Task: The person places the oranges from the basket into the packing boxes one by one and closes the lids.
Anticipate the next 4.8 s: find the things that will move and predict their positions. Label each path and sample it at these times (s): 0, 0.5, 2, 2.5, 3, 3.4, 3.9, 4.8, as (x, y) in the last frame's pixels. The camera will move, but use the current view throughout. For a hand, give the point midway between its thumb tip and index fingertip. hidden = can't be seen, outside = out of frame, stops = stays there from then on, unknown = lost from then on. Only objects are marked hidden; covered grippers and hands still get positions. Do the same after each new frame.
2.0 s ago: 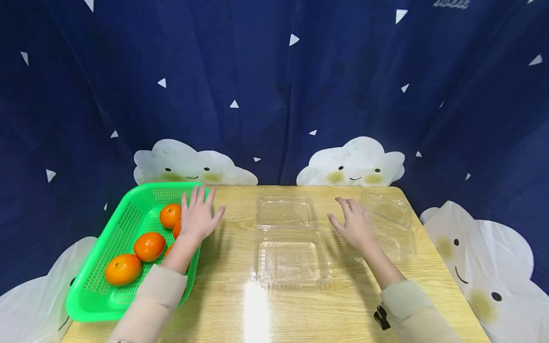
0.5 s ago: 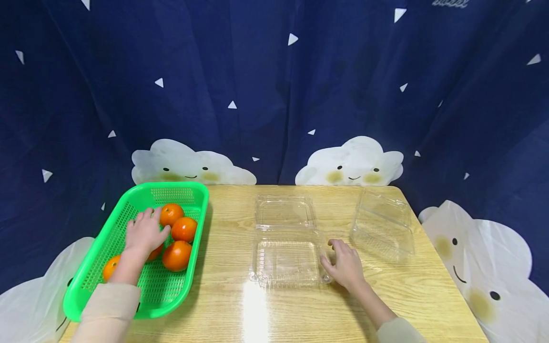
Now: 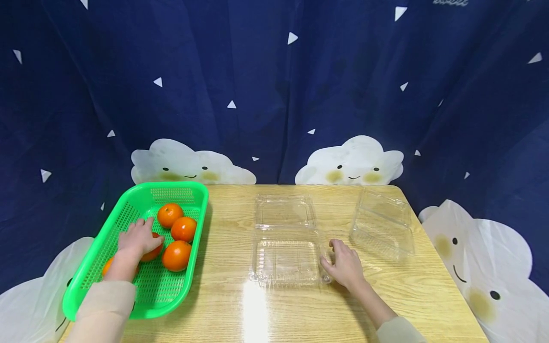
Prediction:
orange: (150, 248) (150, 248) (150, 244) (150, 242) (151, 237) (156, 232) (164, 227) (184, 220)
left hand: (161, 228) (161, 236) (158, 239) (157, 237) (159, 232) (163, 228) (170, 223) (189, 217)

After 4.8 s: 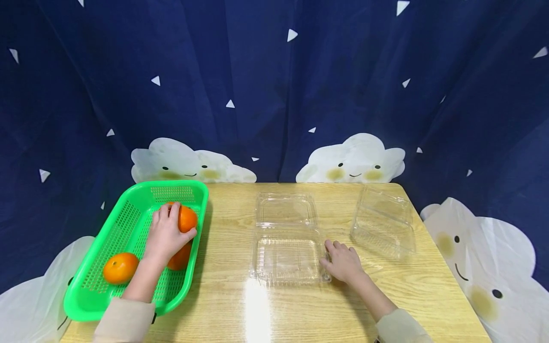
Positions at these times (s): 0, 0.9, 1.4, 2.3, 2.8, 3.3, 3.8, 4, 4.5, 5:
orange: (184, 220) (208, 223) (227, 224) (256, 230) (270, 231) (279, 232) (290, 237) (292, 239) (296, 242) (301, 243)
left hand: (189, 216) (214, 221) (233, 223) (261, 230) (275, 230) (285, 231) (295, 237) (298, 238) (301, 240) (306, 242)

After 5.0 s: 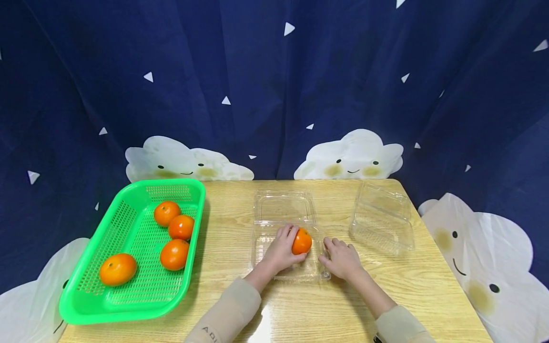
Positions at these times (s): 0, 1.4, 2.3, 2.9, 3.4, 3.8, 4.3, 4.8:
left hand: (305, 240) (311, 241) (308, 243) (308, 243) (306, 241) (301, 241) (290, 235) (272, 228)

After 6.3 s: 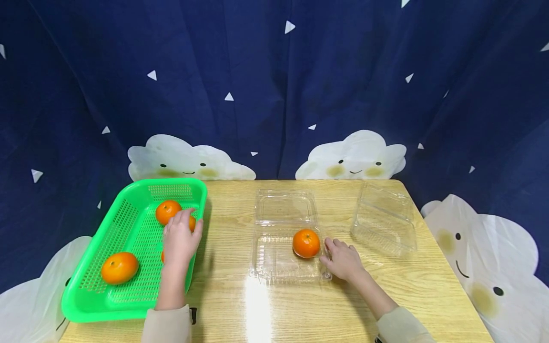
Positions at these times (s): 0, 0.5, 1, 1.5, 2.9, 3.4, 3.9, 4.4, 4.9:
left hand: (200, 215) (178, 217) (162, 222) (149, 230) (130, 254) (128, 257) (128, 259) stops

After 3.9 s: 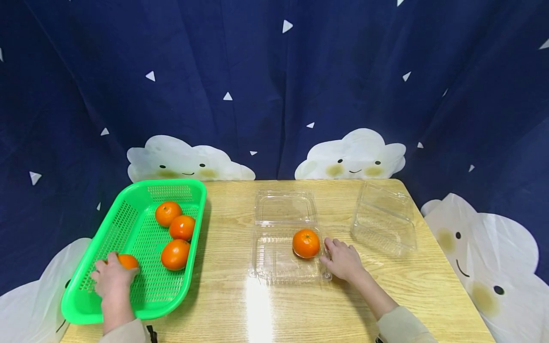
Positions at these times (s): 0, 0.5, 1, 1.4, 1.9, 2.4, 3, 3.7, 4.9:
orange: (122, 268) (123, 269) (126, 265) (134, 258) (141, 249) (152, 242) (165, 233) (183, 225) (236, 232)
left hand: (128, 260) (129, 261) (132, 259) (138, 253) (144, 244) (156, 239) (169, 230) (188, 223) (242, 231)

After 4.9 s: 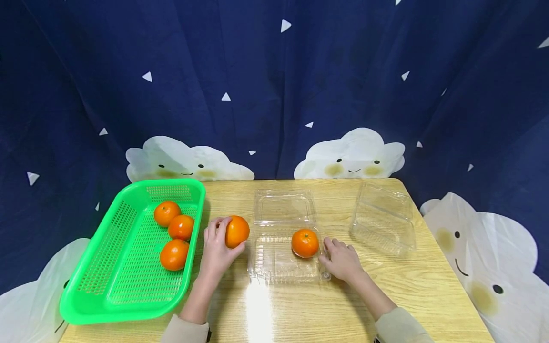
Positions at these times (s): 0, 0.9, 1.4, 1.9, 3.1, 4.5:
orange: (234, 232) (257, 241) (269, 248) (278, 254) (288, 261) (288, 262)
left hand: (240, 231) (264, 241) (277, 247) (286, 253) (296, 258) (295, 255)

